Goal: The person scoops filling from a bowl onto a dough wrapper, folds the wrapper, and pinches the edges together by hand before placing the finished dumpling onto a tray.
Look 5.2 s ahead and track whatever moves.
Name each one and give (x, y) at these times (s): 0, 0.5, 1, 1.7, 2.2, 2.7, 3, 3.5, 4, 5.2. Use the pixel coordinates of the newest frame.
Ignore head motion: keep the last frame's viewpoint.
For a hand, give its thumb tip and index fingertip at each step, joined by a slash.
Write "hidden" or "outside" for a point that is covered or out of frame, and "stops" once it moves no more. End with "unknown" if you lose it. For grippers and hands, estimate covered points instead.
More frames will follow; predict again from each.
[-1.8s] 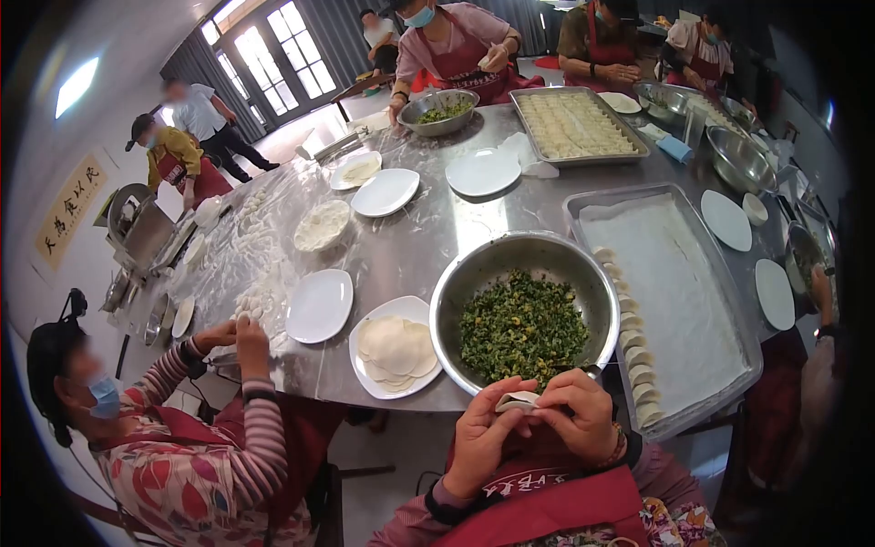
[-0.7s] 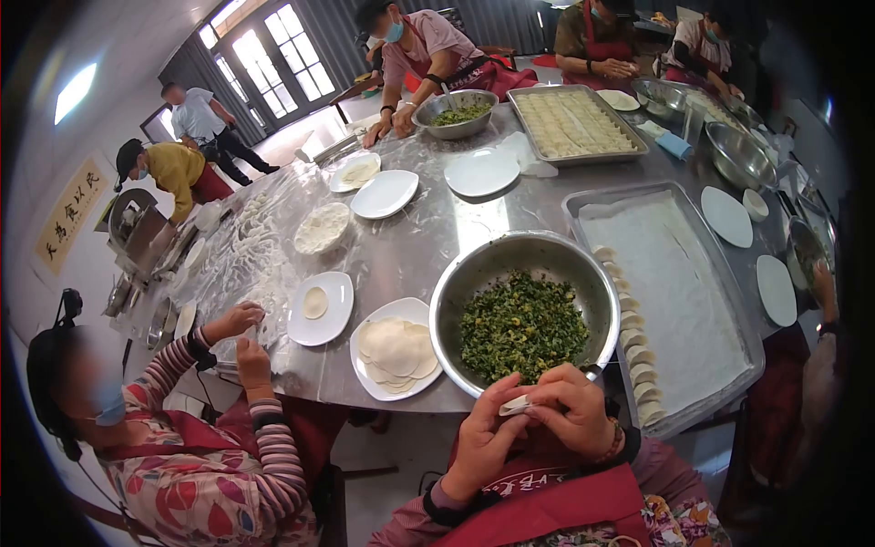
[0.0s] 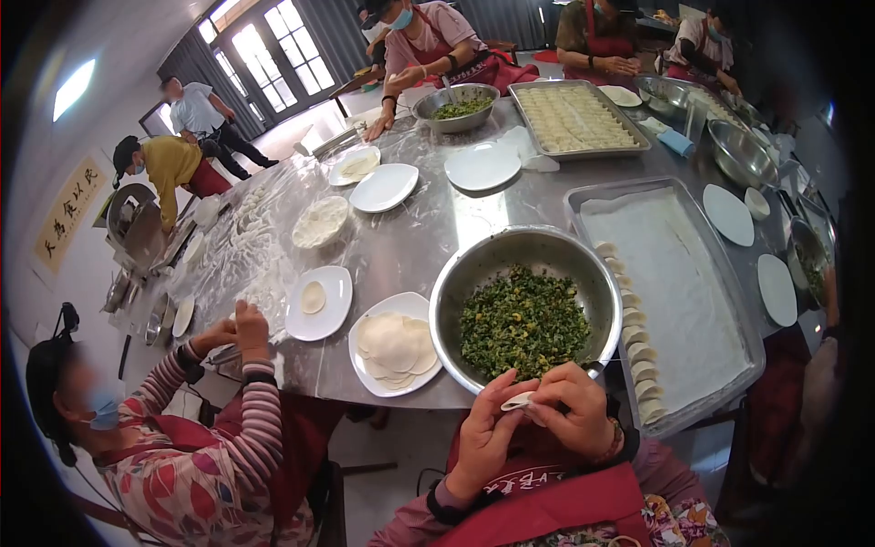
white crescent dumpling: (518, 402) (526, 406) (527, 407) (529, 410) (536, 423) (539, 399) (545, 400) (550, 400) (544, 404) hidden
left hand: (516, 408)/(515, 374) (525, 415)/(526, 384) (524, 411)/(525, 382) (532, 412)/(530, 374) (532, 417)/(532, 387) (542, 410)/(532, 385) (541, 422)/(528, 385) (518, 411)/(536, 379) (497, 399)/(537, 379) (503, 396)/(539, 397)
right hand: (532, 406)/(537, 397) (529, 406)/(535, 397) (528, 407)/(534, 398) (529, 412)/(533, 398) (526, 413)/(519, 404) (539, 409)/(535, 396) (544, 397)/(540, 383) (555, 393)/(549, 372) (550, 400)/(544, 377) (513, 437)/(502, 427)

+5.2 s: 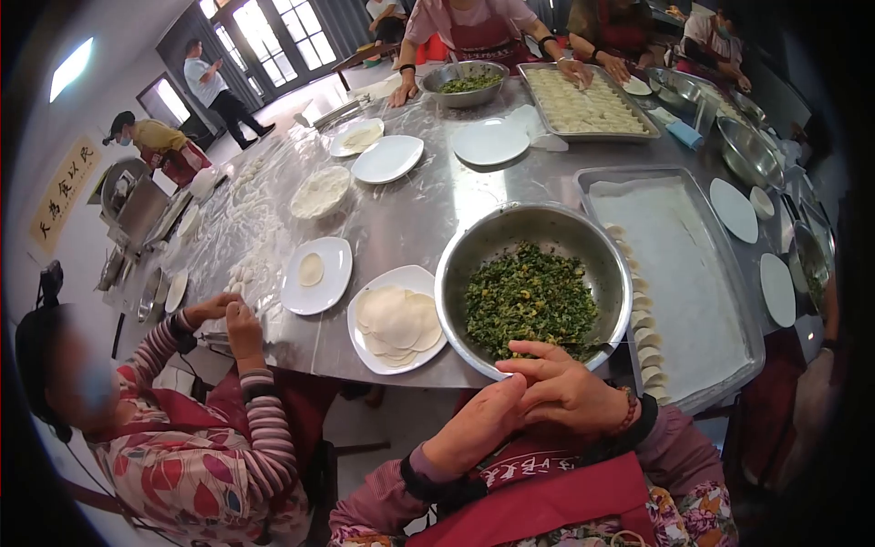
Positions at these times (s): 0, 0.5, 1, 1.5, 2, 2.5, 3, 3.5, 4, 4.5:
white crescent dumpling: hidden (529, 406) (557, 388) (588, 384) (638, 202) (606, 213) stops
flat metal filling spatula: (602, 347) (602, 347) (602, 347) (602, 347) (602, 347) (602, 347) (602, 347) (602, 347) (583, 357) (580, 360)
left hand: (515, 376)/(551, 378) (517, 377)/(556, 377) (511, 362)/(561, 357) (536, 360)/(577, 343) (468, 344)/(491, 325) (407, 342)/(421, 334) (371, 336)/(375, 330) (396, 316)/(386, 295) (399, 315)/(404, 308) (399, 316)/(400, 312)
right hand: (524, 420)/(513, 409) (537, 409)/(532, 405) (555, 385)/(546, 373) (574, 390)/(574, 354) (631, 204)/(630, 202) (603, 212)/(602, 209) (607, 217)/(603, 209) (638, 326)/(628, 297) (596, 362)/(595, 352) (590, 369)/(593, 359)

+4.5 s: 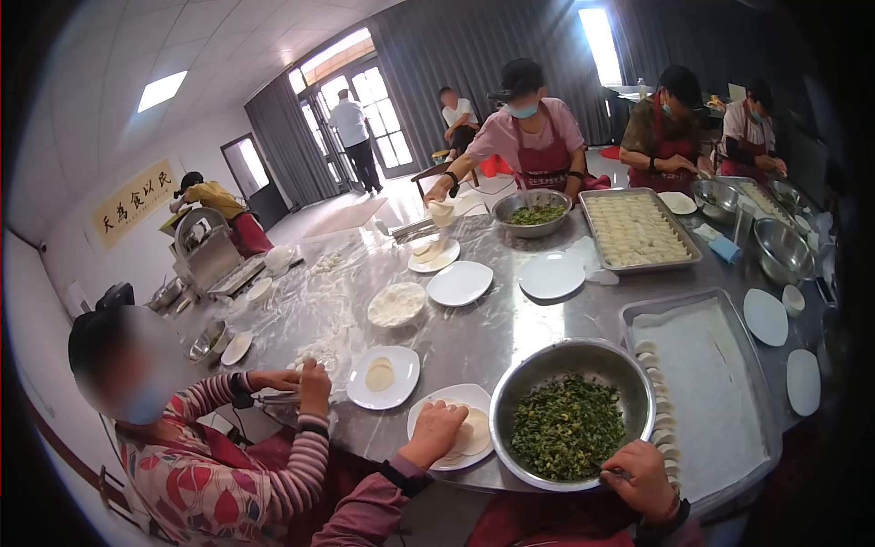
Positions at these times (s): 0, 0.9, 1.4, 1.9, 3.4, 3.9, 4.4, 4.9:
round dough wrapper: (462, 432) (463, 467) (519, 467) (511, 445) (511, 444) (534, 453) (534, 451) (557, 444)
flat metal filling spatula: (602, 469) (621, 399) (615, 437) (623, 414) (626, 448) (624, 448) (632, 435) (578, 456)
left hand: (457, 424)/(458, 421) (454, 468)/(458, 454) (504, 462)/(515, 452) (479, 447)/(499, 432) (469, 443)/(502, 432) (496, 449)/(524, 439) (495, 447)/(525, 437) (517, 436)/(556, 428)
right hand: (606, 475)/(609, 468) (636, 406)/(632, 395) (629, 436)/(623, 432) (642, 402)/(633, 403) (636, 440)/(629, 439) (644, 437)/(636, 436) (659, 424)/(650, 423) (599, 491)/(593, 477)

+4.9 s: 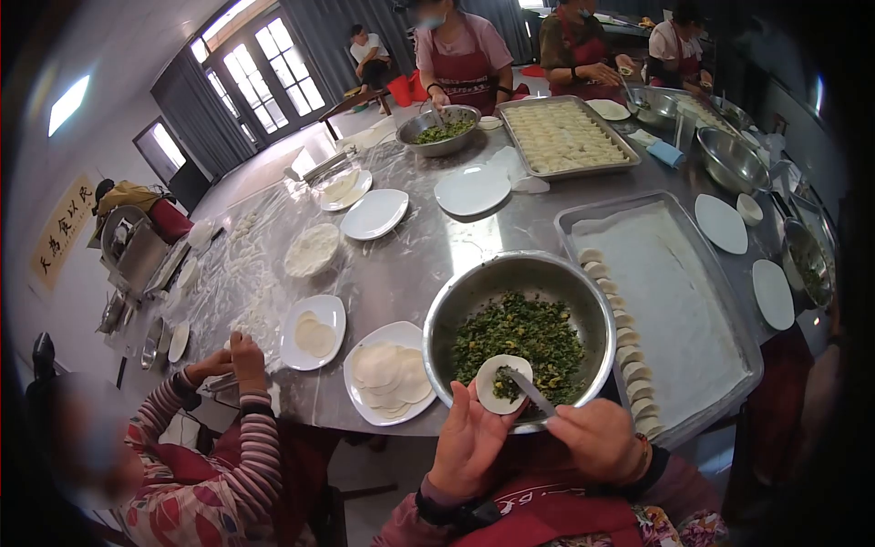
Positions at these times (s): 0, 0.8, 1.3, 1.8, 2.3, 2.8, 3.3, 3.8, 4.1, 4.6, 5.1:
round dough wrapper: (503, 384) (496, 395) (495, 399) (501, 422) (507, 431) (513, 428) (499, 424) (500, 430) (503, 435) (500, 442) (454, 456)
flat metal filling spatula: (533, 394) (550, 379) (561, 381) (589, 396) stops
left hand: (452, 382)/(499, 364) (444, 388)/(493, 372) (445, 394)/(492, 376) (448, 406)/(501, 394) (528, 453)/(527, 405) (525, 440)/(521, 406) (505, 439)/(495, 404) (511, 441)/(503, 410) (520, 443)/(512, 415) (515, 448)/(513, 419) (468, 461)/(468, 435)
right hand: (566, 436)/(554, 422) (598, 361)/(585, 360) (613, 370)/(600, 368) (570, 435)/(564, 412) (526, 425)/(531, 418) (533, 420)/(536, 409) (521, 430)/(523, 409) (522, 436)/(527, 425) (527, 432)/(531, 420) (530, 440)/(530, 431) (474, 456)/(474, 450)

